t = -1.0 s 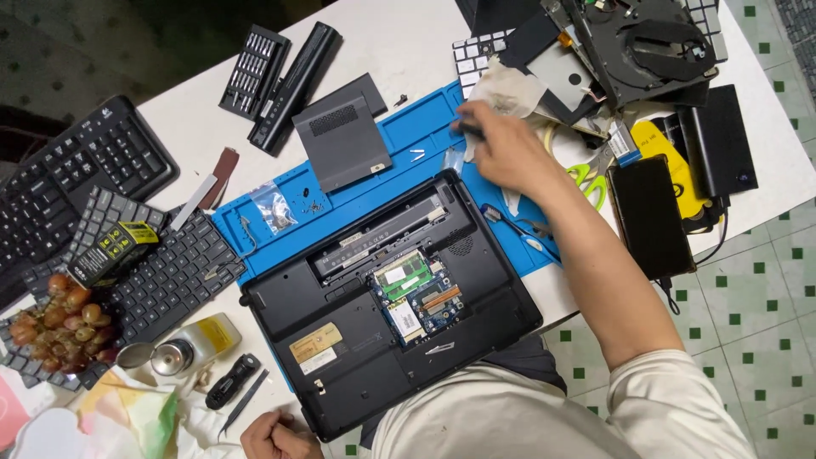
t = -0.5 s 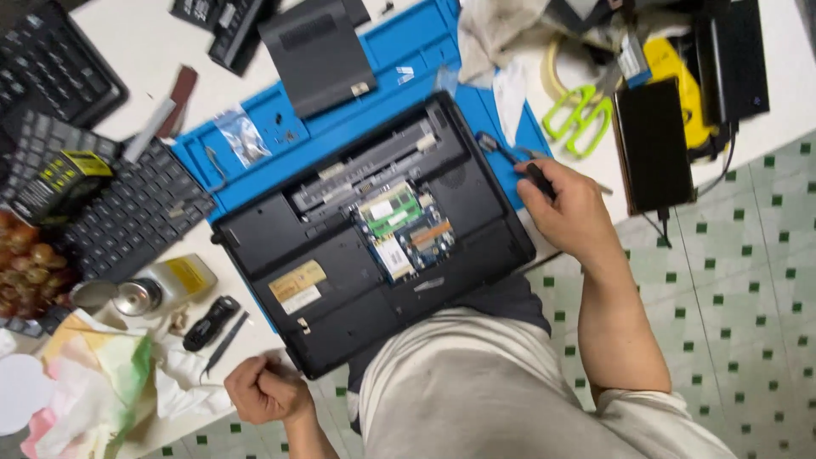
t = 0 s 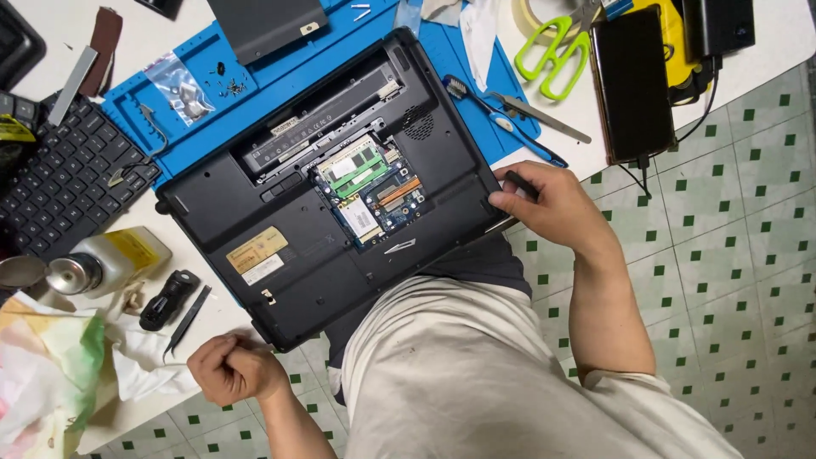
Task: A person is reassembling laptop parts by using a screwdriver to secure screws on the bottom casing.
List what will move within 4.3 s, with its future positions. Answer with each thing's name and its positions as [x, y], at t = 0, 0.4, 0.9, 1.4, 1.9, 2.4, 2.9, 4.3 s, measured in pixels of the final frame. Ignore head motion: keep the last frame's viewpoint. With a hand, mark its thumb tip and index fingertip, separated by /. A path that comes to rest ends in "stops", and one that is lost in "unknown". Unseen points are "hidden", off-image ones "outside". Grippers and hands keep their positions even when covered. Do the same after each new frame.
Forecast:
black-handled screwdriver: [522, 186] [527, 191] [536, 186] [514, 159] [517, 156] [521, 158] [529, 156] [518, 165]
black laptop with open bottom panel: [334, 191] [334, 191] [340, 185] [341, 180] [347, 186] [350, 183] [361, 178] [343, 181]
left hand: [226, 347]/[233, 342] [225, 345]/[233, 338] [219, 340]/[233, 331] [207, 349]/[217, 328] [316, 344]/[304, 310] [354, 337]/[314, 310] [342, 352]/[288, 334] [348, 348]/[290, 328]
right hand: [494, 197]/[494, 185] [501, 218]/[488, 178] [515, 193]/[500, 174] [501, 162]/[495, 154] [507, 155]/[496, 154] [507, 155]/[496, 148] [512, 152]/[502, 149] [502, 160]/[492, 152]

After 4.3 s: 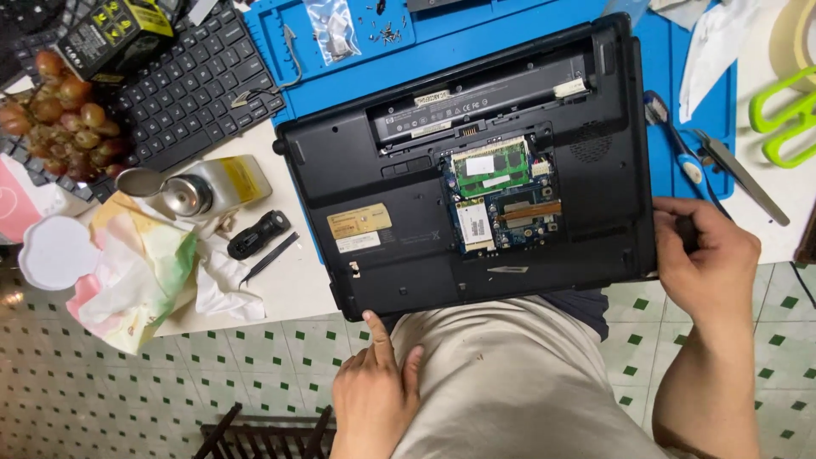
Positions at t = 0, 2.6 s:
black laptop with open bottom panel: [467, 176] [474, 191]
left hand: [419, 351]/[368, 310] [226, 396]/[219, 371]

